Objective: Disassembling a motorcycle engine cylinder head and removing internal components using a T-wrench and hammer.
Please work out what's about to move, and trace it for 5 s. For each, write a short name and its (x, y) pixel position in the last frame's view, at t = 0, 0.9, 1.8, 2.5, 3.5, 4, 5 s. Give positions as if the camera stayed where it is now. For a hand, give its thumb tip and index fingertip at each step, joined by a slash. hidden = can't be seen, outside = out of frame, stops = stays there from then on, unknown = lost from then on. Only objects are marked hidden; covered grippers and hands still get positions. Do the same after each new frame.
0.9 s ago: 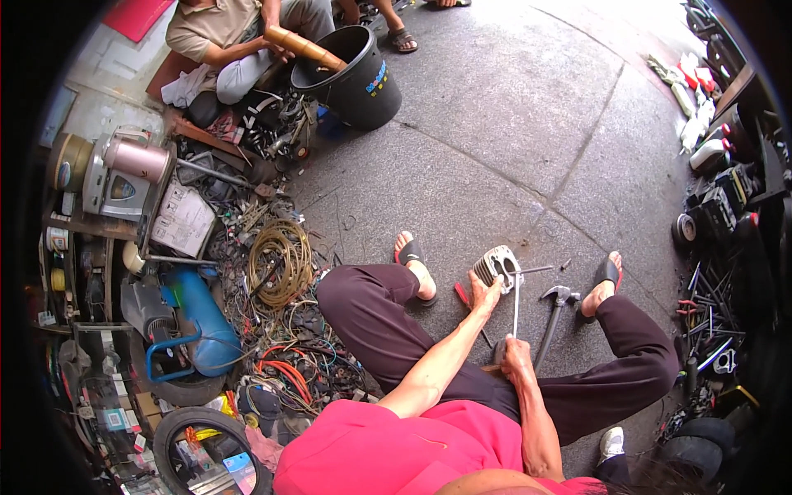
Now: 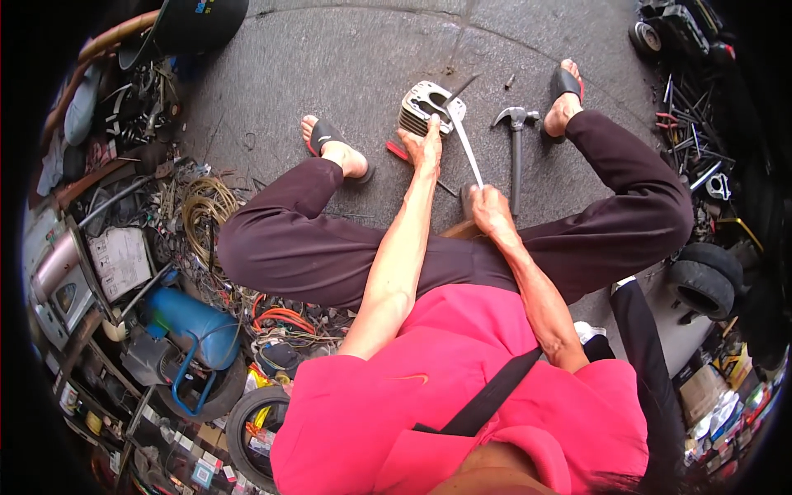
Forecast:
finned metal engine cylinder: (431, 108) (431, 110) (406, 112) (425, 118) (426, 110) (400, 106) (396, 106)
metal T-wrench: (465, 142) (527, 105) (499, 105) (462, 102) (489, 87) (490, 122) (453, 99)
left hand: (436, 117)/(409, 121) (434, 117)/(408, 119) (409, 124)/(396, 119) (429, 141)/(430, 131) (429, 133)/(419, 111) (405, 115)/(377, 110) (395, 111)/(385, 121)
right hand: (474, 180)/(479, 195) (516, 138)/(521, 154) (498, 148)/(509, 160) (492, 163)/(490, 180) (494, 153)/(499, 173) (485, 172)/(494, 187) (446, 155)/(462, 163)

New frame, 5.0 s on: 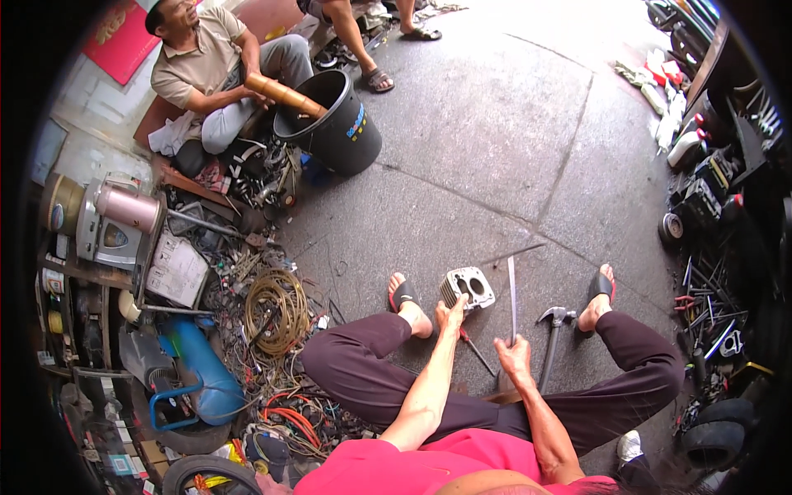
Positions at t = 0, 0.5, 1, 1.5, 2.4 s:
finned metal engine cylinder: (468, 290) (468, 288) (396, 225) (278, 342) outside
metal T-wrench: (512, 293) (538, 309) (533, 291) (487, 285) hidden
left hand: (466, 293)/(455, 299) (471, 290)/(462, 292) (385, 219)/(390, 220) (282, 347)/(287, 345) outside
right hand: (496, 338)/(507, 346) (518, 339)/(521, 350) (522, 313)/(528, 326) (492, 300)/(500, 309) (479, 301)/(487, 309)

